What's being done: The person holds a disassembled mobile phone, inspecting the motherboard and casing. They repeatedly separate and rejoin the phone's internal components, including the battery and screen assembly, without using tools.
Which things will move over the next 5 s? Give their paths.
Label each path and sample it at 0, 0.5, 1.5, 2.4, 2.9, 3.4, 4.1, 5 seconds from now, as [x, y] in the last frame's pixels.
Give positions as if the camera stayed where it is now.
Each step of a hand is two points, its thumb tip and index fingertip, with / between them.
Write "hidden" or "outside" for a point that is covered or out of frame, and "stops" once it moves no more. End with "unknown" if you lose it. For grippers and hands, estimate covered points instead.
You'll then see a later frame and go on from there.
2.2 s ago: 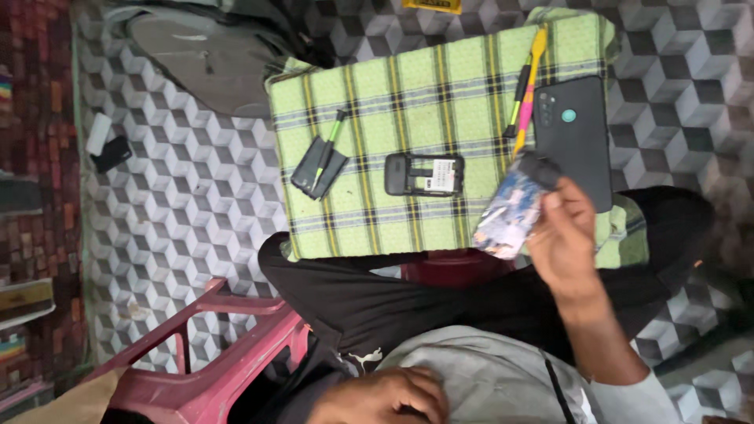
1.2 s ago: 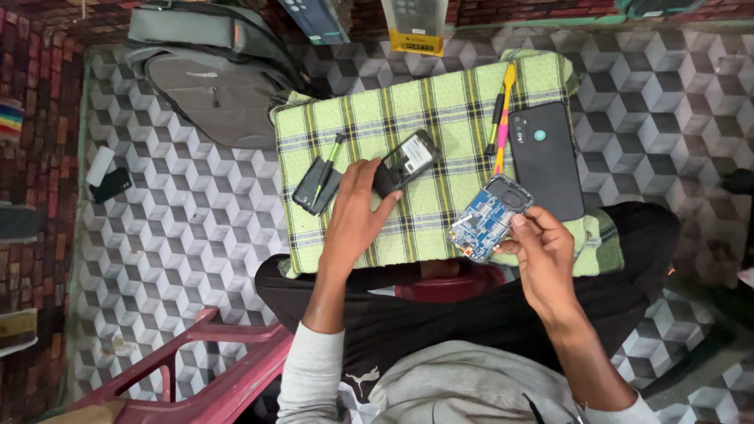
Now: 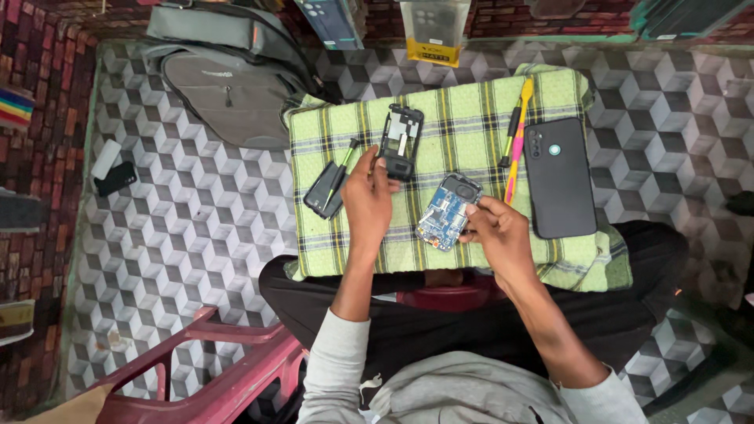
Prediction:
phone body with blue circuit board: [450, 211] [446, 208] [438, 203] stops
left hand: [382, 160]/[378, 145] [316, 218]/[310, 207] [354, 222]/[350, 213] [355, 221]/[352, 215] [357, 221]/[351, 217] [355, 222]/[351, 217] stops
right hand: [469, 209]/[460, 206] [465, 205]/[456, 201] [460, 205]/[463, 186] [466, 210]/[469, 192] [464, 211]/[467, 196] [461, 212]/[466, 193] [460, 210]/[463, 191] [441, 207]/[457, 168]

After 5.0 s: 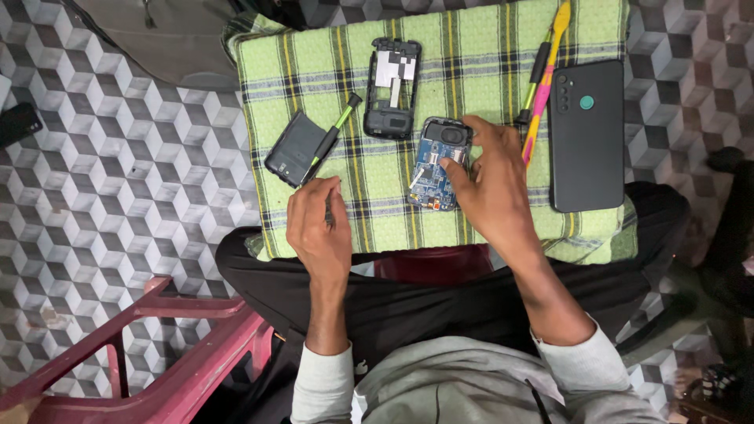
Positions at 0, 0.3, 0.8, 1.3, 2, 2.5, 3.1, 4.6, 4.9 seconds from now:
phone body with blue circuit board: [441, 164] [440, 164] [443, 166] [437, 171] [438, 180] [443, 182] [442, 179] [460, 150] [442, 154]
left hand: [334, 191]/[332, 178] [333, 190]/[331, 178] [334, 189]/[330, 177] [333, 189]/[330, 179] [334, 187]/[330, 179] [335, 187]/[331, 179] [332, 188]/[329, 176] [402, 189]/[402, 177] [402, 186]/[403, 173]
right hand: [447, 166]/[469, 116] [446, 164]/[469, 118] [442, 164]/[469, 123] [442, 173]/[449, 134] [447, 184]/[451, 148] [451, 185]/[456, 150] [454, 179]/[458, 147] [482, 124]/[474, 101] [454, 133]/[447, 99]

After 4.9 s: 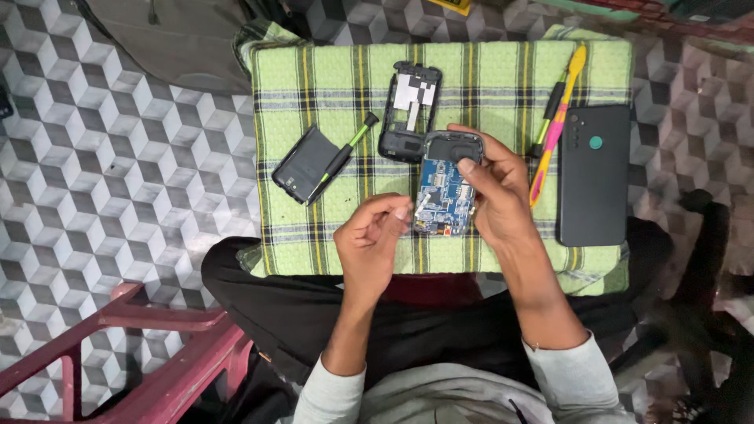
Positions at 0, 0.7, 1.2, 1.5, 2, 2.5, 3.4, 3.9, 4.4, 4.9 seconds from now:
phone body with blue circuit board: [448, 183] [448, 176] [447, 176] [448, 175] [450, 173] [451, 172] [447, 174] [446, 167] stops
left hand: [404, 212]/[406, 199] [406, 217]/[409, 206] [400, 215]/[405, 204] [397, 215]/[402, 204] [397, 215]/[401, 205] [398, 215]/[401, 205] [390, 211]/[389, 199] [398, 234]/[396, 223] [428, 238]/[414, 235] [432, 228]/[420, 230]
right hand: [460, 164]/[454, 129] [465, 164]/[457, 128] [464, 164]/[458, 128] [468, 163]/[464, 125] [470, 162]/[469, 123] [471, 164]/[472, 123] [464, 166]/[467, 127] [462, 160]/[469, 120] [462, 160]/[469, 120] [458, 165]/[462, 126]

